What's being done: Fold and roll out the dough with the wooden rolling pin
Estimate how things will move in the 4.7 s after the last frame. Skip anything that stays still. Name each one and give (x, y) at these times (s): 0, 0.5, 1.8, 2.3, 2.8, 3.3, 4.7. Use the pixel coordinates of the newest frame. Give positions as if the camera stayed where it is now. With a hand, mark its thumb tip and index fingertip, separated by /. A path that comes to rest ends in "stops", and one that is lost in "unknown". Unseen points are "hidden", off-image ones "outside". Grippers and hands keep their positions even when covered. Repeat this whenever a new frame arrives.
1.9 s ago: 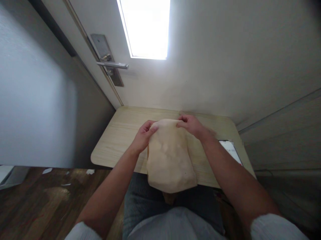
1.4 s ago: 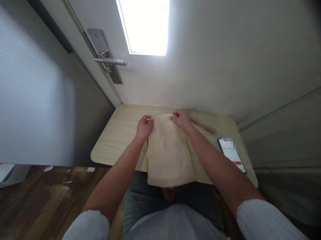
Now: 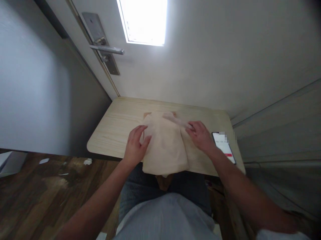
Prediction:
wooden rolling pin: (183, 124) (172, 150) (169, 142) (170, 149) (167, 134) (171, 147) (170, 144)
left hand: (149, 137)/(148, 128) (167, 145)/(168, 135) (166, 130)/(165, 122) (168, 143)/(166, 133) (166, 119)/(163, 113) (170, 153)/(167, 146) (165, 149)/(163, 144)
right hand: (187, 129)/(186, 124) (179, 148)/(179, 137) (175, 133)/(179, 124) (177, 147)/(182, 136) (172, 122)/(176, 113) (177, 153)/(180, 145) (179, 136)/(183, 141)

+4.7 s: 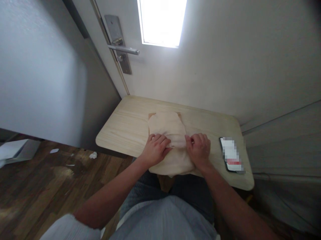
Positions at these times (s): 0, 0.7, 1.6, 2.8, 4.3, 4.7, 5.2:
wooden rolling pin: (178, 145) (163, 147) (162, 151) (159, 142) (160, 138) (162, 144) (176, 142)
left hand: (171, 149)/(169, 144) (160, 146)/(159, 134) (160, 153)/(158, 140) (158, 144)/(155, 132) (157, 132)/(156, 123) (156, 149)/(156, 143) (176, 146)/(172, 133)
right hand: (186, 137)/(190, 143) (166, 136)/(172, 128) (168, 147)/(172, 137) (164, 137)/(169, 127) (164, 131)/(168, 122) (169, 149)/(170, 143) (184, 141)/(187, 132)

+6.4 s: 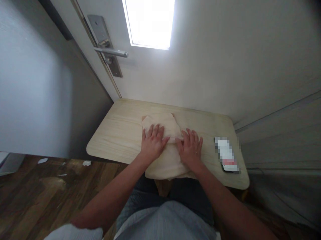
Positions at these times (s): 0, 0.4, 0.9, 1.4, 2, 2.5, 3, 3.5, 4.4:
wooden rolling pin: (172, 140) (168, 131) (164, 127) (170, 136) (170, 133) (167, 126) (165, 117) (167, 128) (166, 127)
left hand: (168, 138)/(164, 127) (164, 123)/(162, 116) (162, 115)/(160, 110) (166, 131)/(165, 122) (165, 140)/(163, 135) (165, 125)/(161, 116) (161, 114)/(159, 108) (166, 132)/(161, 121) (165, 128)/(163, 119)
right hand: (177, 139)/(182, 132) (173, 124)/(176, 117) (168, 116)/(173, 110) (172, 137)/(180, 127) (176, 137)/(176, 132) (173, 118)/(174, 115) (168, 110)/(172, 106) (173, 125)/(178, 118) (170, 124)/(174, 118)

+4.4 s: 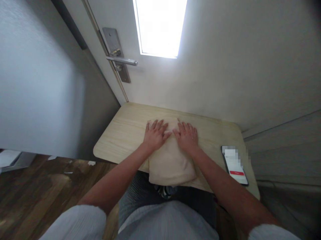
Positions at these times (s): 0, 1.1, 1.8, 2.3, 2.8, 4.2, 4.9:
wooden rolling pin: (171, 133) (180, 153) (182, 165) (163, 163) (159, 142) (163, 168) (165, 154)
left hand: (170, 134)/(168, 125) (178, 150)/(177, 139) (176, 169)/(176, 163) (156, 170)/(157, 161) (154, 139)/(153, 130) (155, 177)/(155, 170) (162, 150)/(159, 140)
right hand: (175, 130)/(179, 123) (186, 142)/(188, 134) (190, 166)/(189, 160) (171, 163)/(172, 151) (163, 136)/(167, 128) (170, 168)/(171, 158) (170, 143)/(173, 133)

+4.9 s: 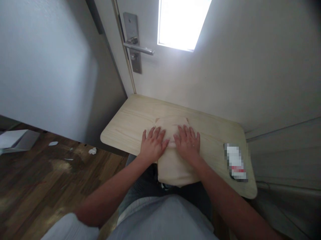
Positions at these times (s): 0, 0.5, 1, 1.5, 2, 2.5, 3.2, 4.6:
wooden rolling pin: (171, 145) (170, 137) (171, 142) (177, 142) (176, 131) (174, 128) (177, 139) (175, 122)
left hand: (168, 140)/(166, 131) (167, 126)/(165, 119) (169, 138)/(166, 130) (175, 146)/(172, 140) (175, 129)/(172, 121) (172, 114)/(169, 111) (173, 138)/(171, 129) (173, 116)/(171, 110)
right hand: (176, 135)/(179, 126) (174, 123)/(178, 116) (177, 135)/(180, 126) (185, 138)/(188, 132) (181, 126)/(184, 119) (179, 114)/(185, 110) (183, 136)/(189, 127) (180, 108)/(180, 109)

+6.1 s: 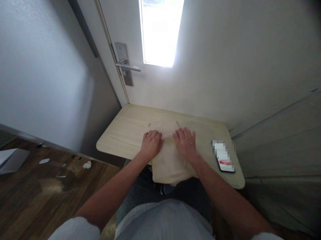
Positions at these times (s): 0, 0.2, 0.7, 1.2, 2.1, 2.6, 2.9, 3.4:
wooden rolling pin: (168, 137) (161, 145) (155, 135) (155, 126) (152, 126) (153, 127) (154, 133) (157, 144)
left hand: (162, 141)/(161, 137) (158, 149)/(156, 145) (154, 132)/(150, 125) (150, 123)/(150, 119) (147, 115)/(146, 117) (148, 116)/(146, 118) (150, 125)/(149, 119) (152, 148)/(152, 145)
right hand: (175, 135)/(175, 133) (167, 138)/(168, 132) (158, 123)/(162, 119) (157, 113)/(159, 115) (153, 117)/(156, 116) (154, 118)/(157, 115) (156, 128)/(160, 121) (162, 152)/(164, 144)

